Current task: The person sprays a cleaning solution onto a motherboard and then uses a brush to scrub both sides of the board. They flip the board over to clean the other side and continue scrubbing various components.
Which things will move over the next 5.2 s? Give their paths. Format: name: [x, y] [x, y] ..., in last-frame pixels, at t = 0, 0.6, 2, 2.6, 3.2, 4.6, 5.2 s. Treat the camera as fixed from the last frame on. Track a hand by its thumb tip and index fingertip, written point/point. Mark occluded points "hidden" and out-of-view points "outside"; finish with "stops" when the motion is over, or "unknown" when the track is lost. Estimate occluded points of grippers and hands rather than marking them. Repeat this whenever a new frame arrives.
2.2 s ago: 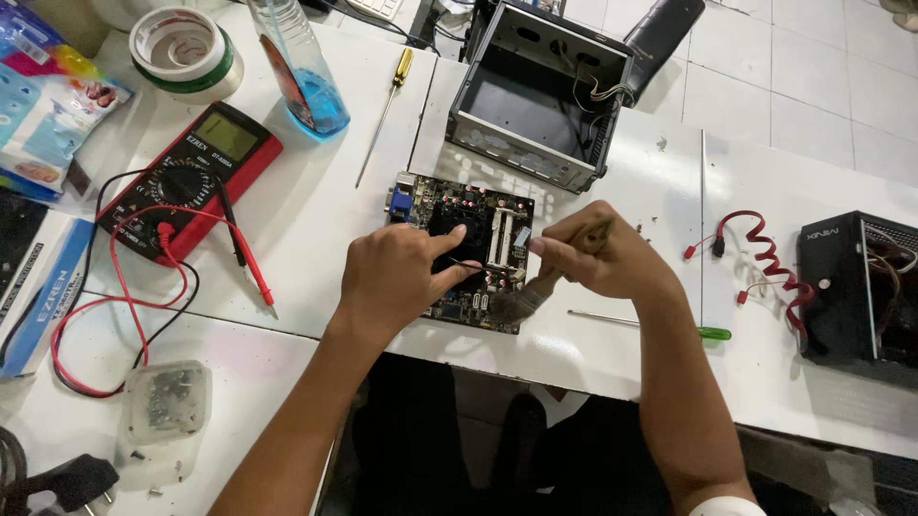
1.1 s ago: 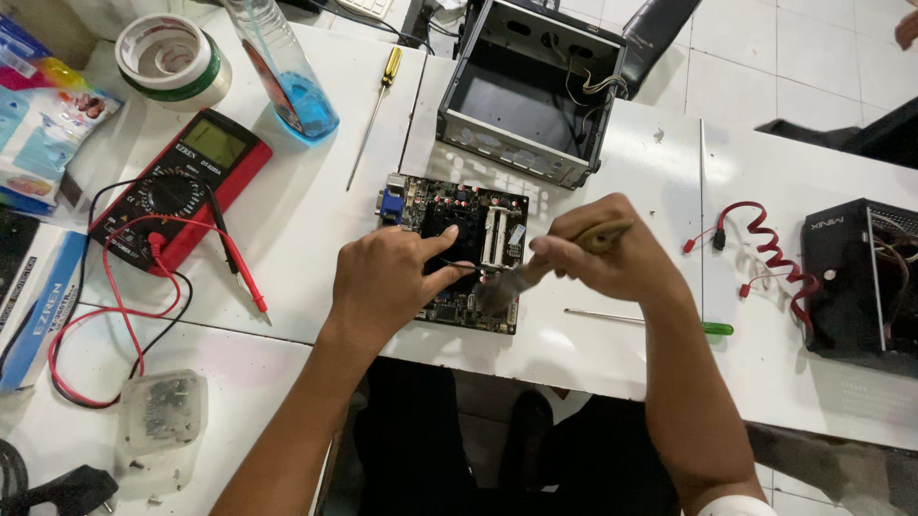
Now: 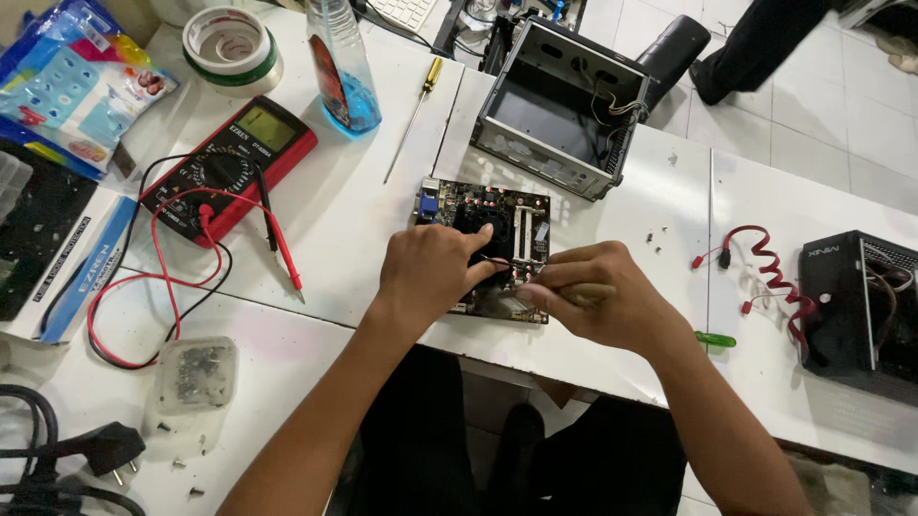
black motherboard: [480, 251] [479, 250] [473, 261] [446, 275] stops
wooden-handled paintbrush: [552, 297] [547, 308] [555, 351] [583, 303] [583, 318] [536, 251] [554, 283]
left hand: [495, 263]/[488, 228] [499, 260]/[491, 225] [481, 249]/[465, 250] [484, 270]/[460, 239] [484, 314]/[490, 255] [471, 318]/[481, 257] [479, 317]/[488, 240]
right hand: [527, 288]/[532, 303] [521, 302]/[546, 327] [546, 329]/[558, 372] [588, 291]/[573, 298] [585, 296]/[568, 320] [495, 237]/[528, 274] [521, 277]/[546, 302]

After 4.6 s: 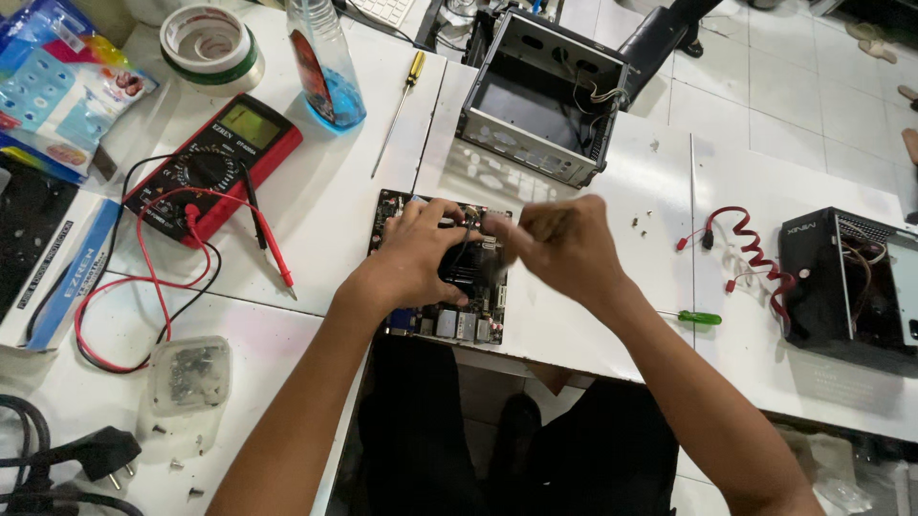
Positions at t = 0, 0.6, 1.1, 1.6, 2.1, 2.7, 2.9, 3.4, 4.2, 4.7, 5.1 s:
wooden-handled paintbrush: [524, 236] [543, 268] [541, 202] [543, 253] [532, 308] [544, 200] [541, 265] [550, 247] [533, 201] [534, 207] [548, 188]
left hand: [463, 308]/[471, 248] [471, 307]/[477, 231] [469, 308]/[473, 227] [471, 304]/[472, 224] [473, 304]/[471, 229] [472, 302]/[472, 227] [473, 307]/[473, 231] [474, 305]/[473, 232] [474, 306]/[471, 213] stops
right hand: [483, 224]/[517, 261] [510, 264]/[536, 287] [519, 185]/[538, 212] [521, 234]/[537, 263] [500, 303]/[517, 315] [517, 198]/[530, 209] [516, 272]/[535, 279] [518, 236]/[537, 260] [509, 187]/[522, 210] [520, 184]/[532, 216] [534, 168]/[547, 198]

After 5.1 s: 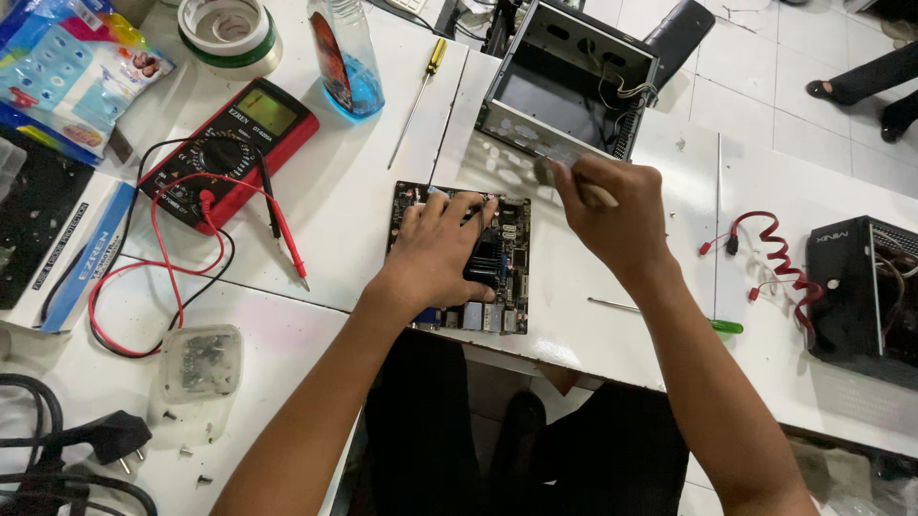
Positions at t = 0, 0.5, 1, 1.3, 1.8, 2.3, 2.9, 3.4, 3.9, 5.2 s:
wooden-handled paintbrush: [572, 185] [560, 227] [567, 210] [555, 208] [549, 221] [565, 273] [587, 332] [592, 315] [607, 289] [580, 321]
right hand: [559, 164]/[570, 196] [542, 213]/[555, 238] [545, 184]/[559, 223] [533, 183]/[543, 223] [525, 201]/[537, 235] [542, 248]/[563, 286] [566, 313]/[584, 352] [570, 301]/[584, 336] [590, 265]/[595, 303] [563, 308]/[581, 338]

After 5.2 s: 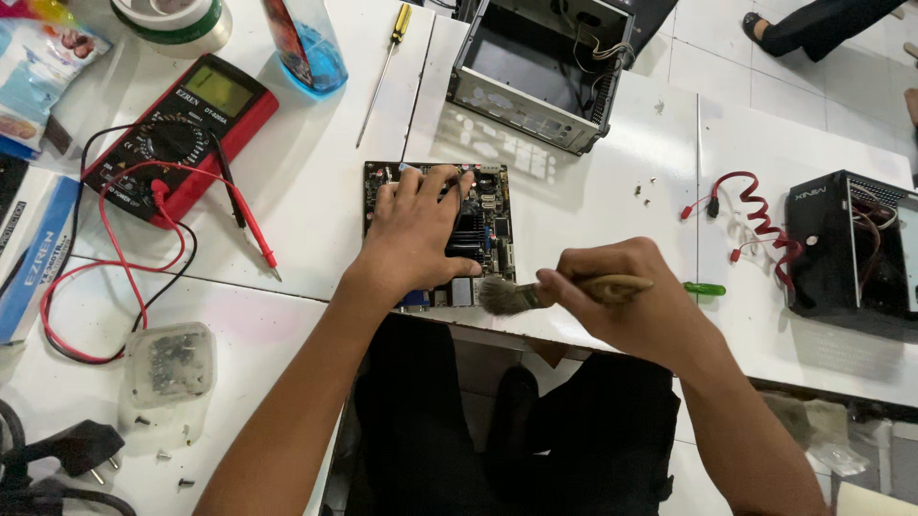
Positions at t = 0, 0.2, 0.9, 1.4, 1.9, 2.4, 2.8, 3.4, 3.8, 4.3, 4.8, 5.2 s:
wooden-handled paintbrush: [562, 292] [576, 290] [558, 289] [572, 321] [582, 324] [572, 336] [576, 345] [534, 311] [537, 312] [503, 355] [493, 365] [514, 359]
left hand: [474, 272]/[467, 178] [473, 272]/[467, 179] [469, 266]/[468, 180] [474, 270]/[466, 179] [480, 271]/[468, 180] [475, 269]/[466, 179] [474, 268]/[464, 179] [471, 253]/[462, 169] stops
right hand: [544, 281]/[564, 310] [554, 279]/[571, 311] [532, 278]/[543, 305] [569, 314]/[563, 303] [575, 335]/[576, 306] [552, 332]/[550, 332] [560, 338]/[558, 341] [520, 313]/[525, 319] [519, 306]/[531, 323] [486, 352]/[488, 353] [481, 362]/[483, 364] [497, 354]/[500, 359]

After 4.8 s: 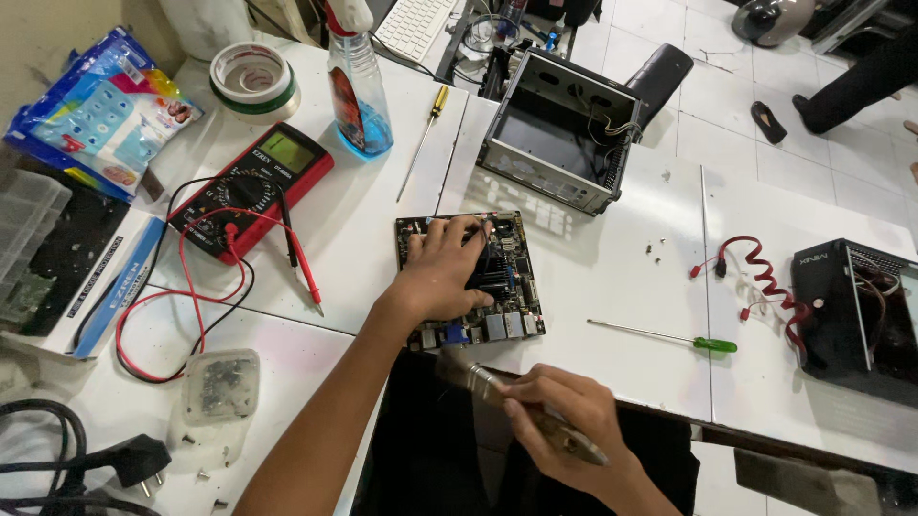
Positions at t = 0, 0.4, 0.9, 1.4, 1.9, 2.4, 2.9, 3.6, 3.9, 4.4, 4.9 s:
wooden-handled paintbrush: [518, 403] [537, 398] [600, 343] [579, 255] [590, 233] [585, 247] [587, 217] [567, 216] [585, 260] [574, 266] [547, 248]
left hand: [492, 300]/[488, 228] [491, 297]/[488, 229] [496, 294]/[493, 238] [503, 296]/[497, 260] [502, 298]/[496, 247] [503, 302]/[500, 247] [503, 302]/[499, 247] [503, 307]/[502, 244] [475, 254]/[481, 228] [484, 308]/[473, 224] [477, 312]/[476, 231]
right hand: [507, 399]/[508, 401] [521, 393]/[523, 398] [597, 321]/[601, 326] [565, 220]/[570, 253] [577, 214]/[575, 221] [572, 224]/[575, 251] [571, 184]/[585, 227] [554, 183]/[567, 216] [578, 222]/[594, 264] [559, 236]/[574, 279] [530, 217]/[550, 259]

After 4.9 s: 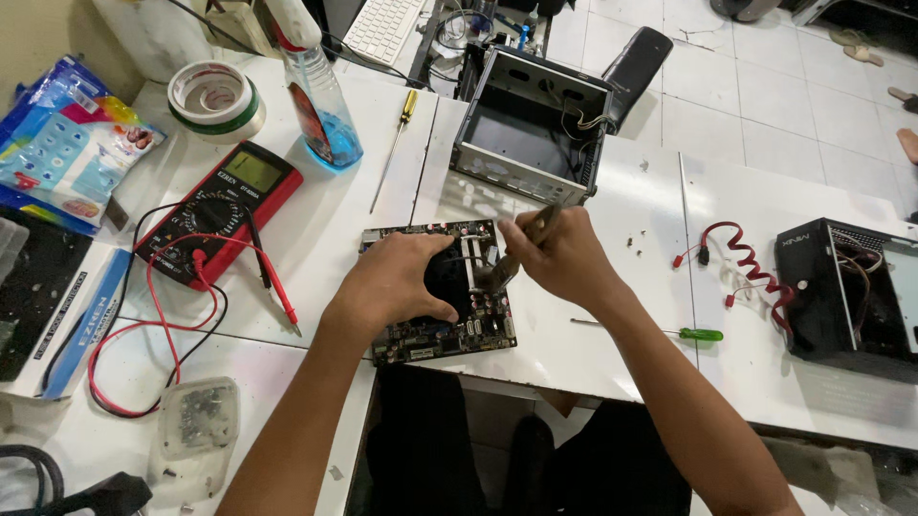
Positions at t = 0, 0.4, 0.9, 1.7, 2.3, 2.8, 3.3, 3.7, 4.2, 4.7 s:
wooden-handled paintbrush: [519, 252] [508, 259] [504, 247] [526, 241] [546, 208] [544, 212] [546, 246] [546, 237] [554, 259] [540, 270]
right hand: [500, 223]/[524, 264] [477, 244]/[498, 278] [475, 222]/[495, 263] [504, 213]/[518, 253] [532, 191]/[536, 209] [529, 194]/[531, 217] [527, 231]/[537, 251] [529, 223]/[534, 243] [530, 245]/[551, 265] [522, 261]/[532, 279]

